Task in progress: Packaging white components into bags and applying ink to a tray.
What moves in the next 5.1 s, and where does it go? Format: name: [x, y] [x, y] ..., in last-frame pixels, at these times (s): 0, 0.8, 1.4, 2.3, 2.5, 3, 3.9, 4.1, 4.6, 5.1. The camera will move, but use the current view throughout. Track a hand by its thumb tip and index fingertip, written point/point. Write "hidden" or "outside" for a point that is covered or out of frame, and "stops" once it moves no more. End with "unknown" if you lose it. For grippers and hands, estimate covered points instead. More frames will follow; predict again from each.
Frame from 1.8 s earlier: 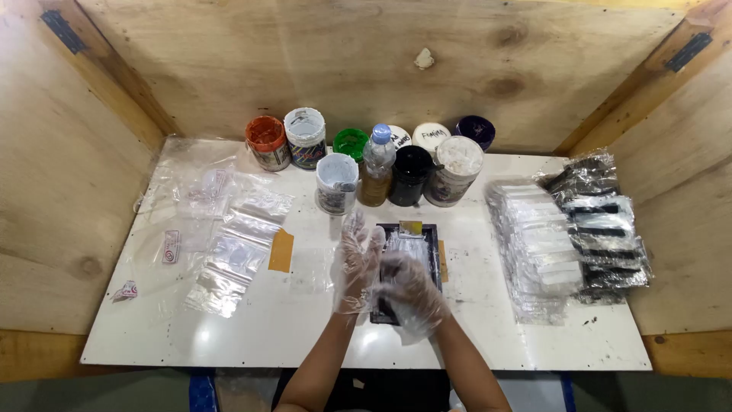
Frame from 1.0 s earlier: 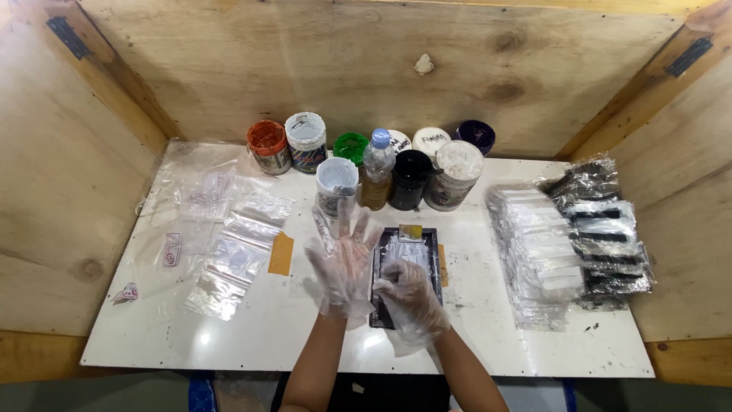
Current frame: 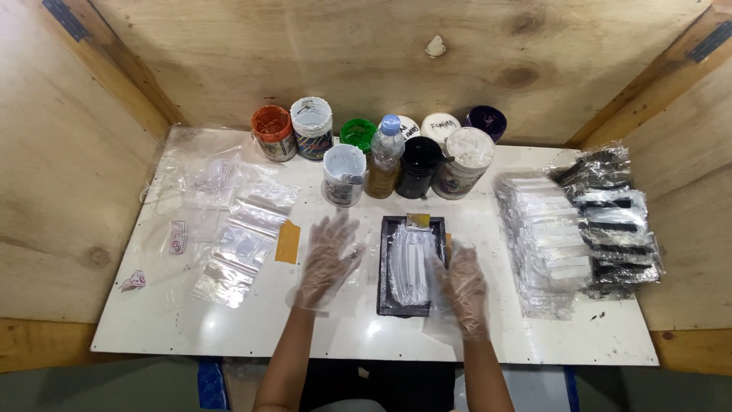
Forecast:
black screen-printing frame with white ink: [412, 264] [421, 259] [466, 255] [385, 254] stops
small yellow squeegee: [417, 221] [417, 221] [417, 221] [417, 221] [417, 221] [350, 203] [307, 237] [335, 260] [324, 257] [355, 266]
left hand: [368, 252]/[362, 223] [370, 260]/[372, 237] [367, 262]/[364, 230] [361, 251]/[357, 231] [359, 254]/[359, 233] [319, 234]/[330, 225] [305, 236]/[318, 225] [314, 240]/[324, 227] [328, 243]/[335, 228] [359, 254]/[359, 238]
right hand: [425, 255]/[445, 246] [429, 260]/[449, 267] [479, 255]/[494, 260] [408, 251]/[423, 248] [415, 247]/[427, 242] [396, 253]/[387, 210] [373, 253]/[373, 265] [399, 271]/[390, 272] [386, 268]/[387, 272] [396, 288]/[401, 284]

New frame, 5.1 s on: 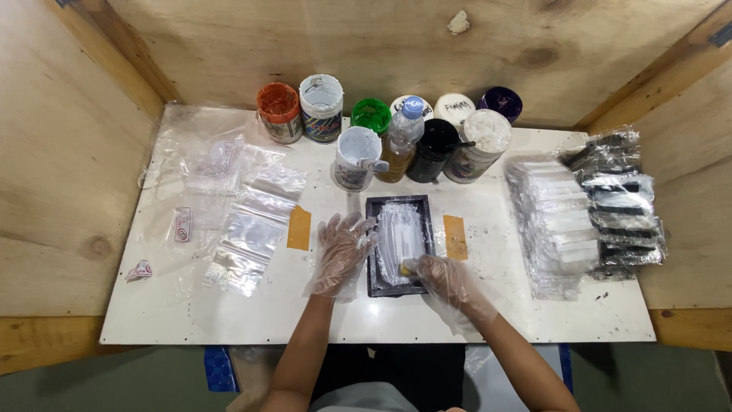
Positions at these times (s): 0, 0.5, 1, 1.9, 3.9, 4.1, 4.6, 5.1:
small yellow squeegee: [407, 268] [406, 240] [401, 242] [396, 223] [410, 200] [417, 199] [492, 211] [492, 211]
left hand: [376, 244]/[374, 227] [375, 244]/[373, 227] [375, 244]/[373, 226] [372, 243]/[368, 225] [374, 245]/[372, 226] [376, 241]/[373, 224] [383, 242]/[373, 220] [386, 266]/[363, 243]
right hand: [412, 277]/[417, 272] [400, 244]/[411, 242] [397, 249]/[402, 251] [391, 233]/[394, 229] [406, 188]/[408, 188] [405, 194]/[407, 182] [457, 206]/[448, 201] [449, 216]/[443, 220]

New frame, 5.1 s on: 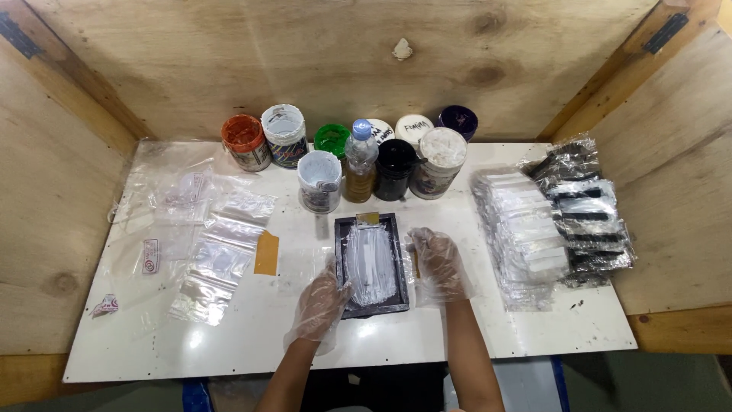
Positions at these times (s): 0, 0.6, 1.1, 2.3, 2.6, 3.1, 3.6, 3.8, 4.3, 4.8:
black screen-printing frame with white ink: [371, 264] [369, 261] [320, 265] [333, 274] [331, 275] stops
small yellow squeegee: [367, 219] [367, 219] [367, 219] [367, 219] [367, 219] [367, 219] [266, 257] [284, 275] [279, 297] [298, 271]
left hand: [354, 287]/[332, 266] [349, 282]/[336, 277] [301, 282]/[287, 280] [314, 291]/[302, 284] [313, 292]/[301, 284] [305, 291]/[294, 259] [309, 287]/[301, 266] [305, 288]/[300, 261] stops
right hand: [412, 234]/[408, 238] [410, 236]/[414, 246] [407, 236]/[413, 246] [405, 239]/[406, 246] [404, 234]/[408, 241] [340, 232]/[345, 224] [327, 262]/[336, 263] [327, 279]/[340, 279] [329, 294]/[344, 298] [327, 273]/[340, 275]

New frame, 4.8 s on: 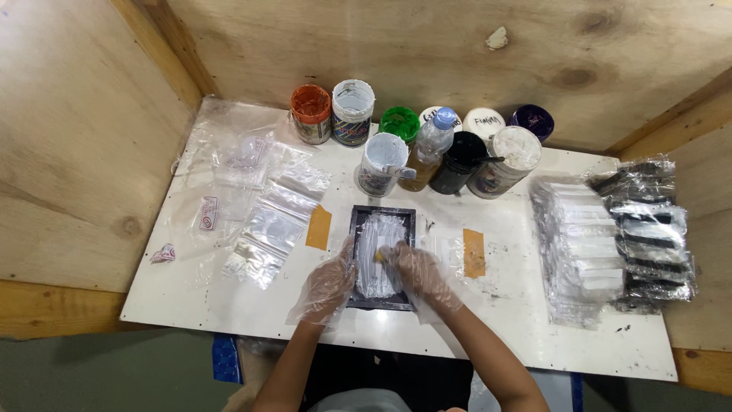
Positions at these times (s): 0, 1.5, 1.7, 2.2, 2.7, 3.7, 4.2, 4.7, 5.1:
black screen-printing frame with white ink: [381, 257] [382, 256] [382, 257] [381, 258] [381, 258] [382, 256] [378, 252] [321, 245] [337, 254]
small yellow squeegee: [381, 255] [381, 287] [382, 286] [379, 252] [383, 219] [371, 219] stops
left hand: [359, 267]/[355, 239] [361, 266]/[356, 239] [359, 267]/[355, 239] [359, 268]/[354, 240] [360, 269]/[354, 242] [360, 265]/[347, 245] [358, 265]/[345, 269] [297, 259]/[288, 256] [313, 261]/[303, 265]
right hand: [380, 256]/[391, 260] [386, 290]/[395, 285] [391, 287]/[396, 286] [384, 247]/[384, 246] [390, 216]/[390, 211] [472, 247]/[465, 235] [459, 249]/[470, 244] [459, 248]/[460, 247] [460, 247]/[464, 245]

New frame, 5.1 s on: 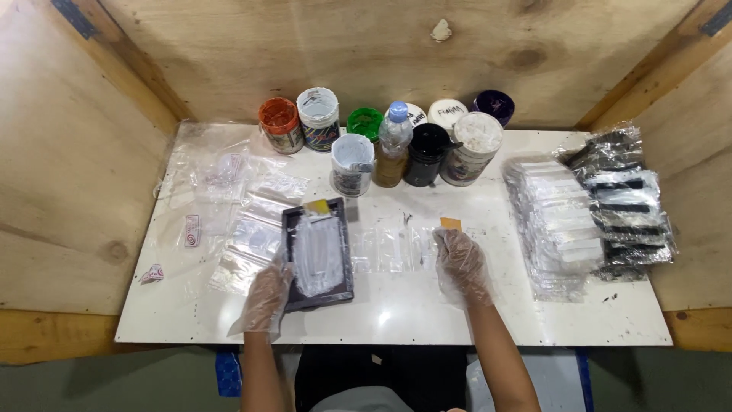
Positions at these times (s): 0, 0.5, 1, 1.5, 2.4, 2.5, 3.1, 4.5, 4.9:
black screen-printing frame with white ink: [317, 254] [330, 250] stops
small yellow squeegee: [317, 207] [317, 207] [317, 207] [317, 207] [300, 243] [297, 256] [265, 250] [256, 206] [246, 204]
left hand: [292, 263]/[284, 268] [308, 259]/[299, 271] [312, 259]/[302, 258] [314, 260]/[297, 254] [313, 255]/[297, 246] [311, 258]/[295, 248] [310, 260]/[298, 247] [310, 260]/[298, 252] [307, 260]/[292, 247]
right hand: [432, 233]/[436, 230] [434, 236]/[433, 232] [435, 235]/[434, 230] [344, 205]/[343, 200] [337, 253]/[345, 249] [339, 266]/[346, 262] [327, 248]/[330, 253] [320, 199]/[327, 199] [382, 209]/[370, 197]

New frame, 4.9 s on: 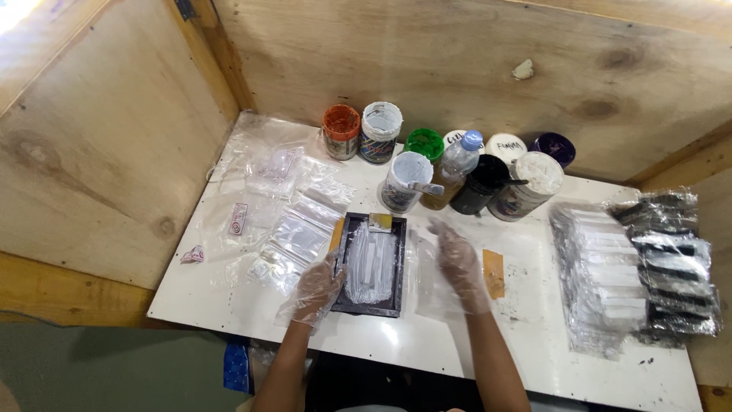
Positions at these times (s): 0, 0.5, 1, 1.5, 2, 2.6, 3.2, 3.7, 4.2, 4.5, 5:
black screen-printing frame with white ink: [371, 263] [368, 259] [328, 253] [303, 254] [311, 256] stops
clear plastic bag strip: [415, 261] [415, 261] [415, 261] [415, 261] [415, 261] [430, 263] [430, 259] [440, 258] [441, 258] [450, 257] [508, 261]
left hand: [348, 270]/[334, 254] [346, 269]/[334, 255] [305, 266]/[293, 259] [266, 268]/[268, 264] [304, 248]/[300, 256] [366, 240]/[368, 234] [372, 237]/[367, 241] [399, 233]/[391, 218] [395, 235]/[385, 214] [405, 236]/[396, 219] [480, 252]/[475, 240]
right hand: [440, 235]/[429, 220] [472, 268]/[476, 257] [484, 273]/[482, 253] [486, 263]/[490, 247] [496, 268]/[498, 249] [505, 269]/[509, 256] [500, 267]/[510, 255] [518, 268]/[530, 257] [512, 271]/[538, 258] [519, 271]/[548, 260] [542, 279]/[573, 278]

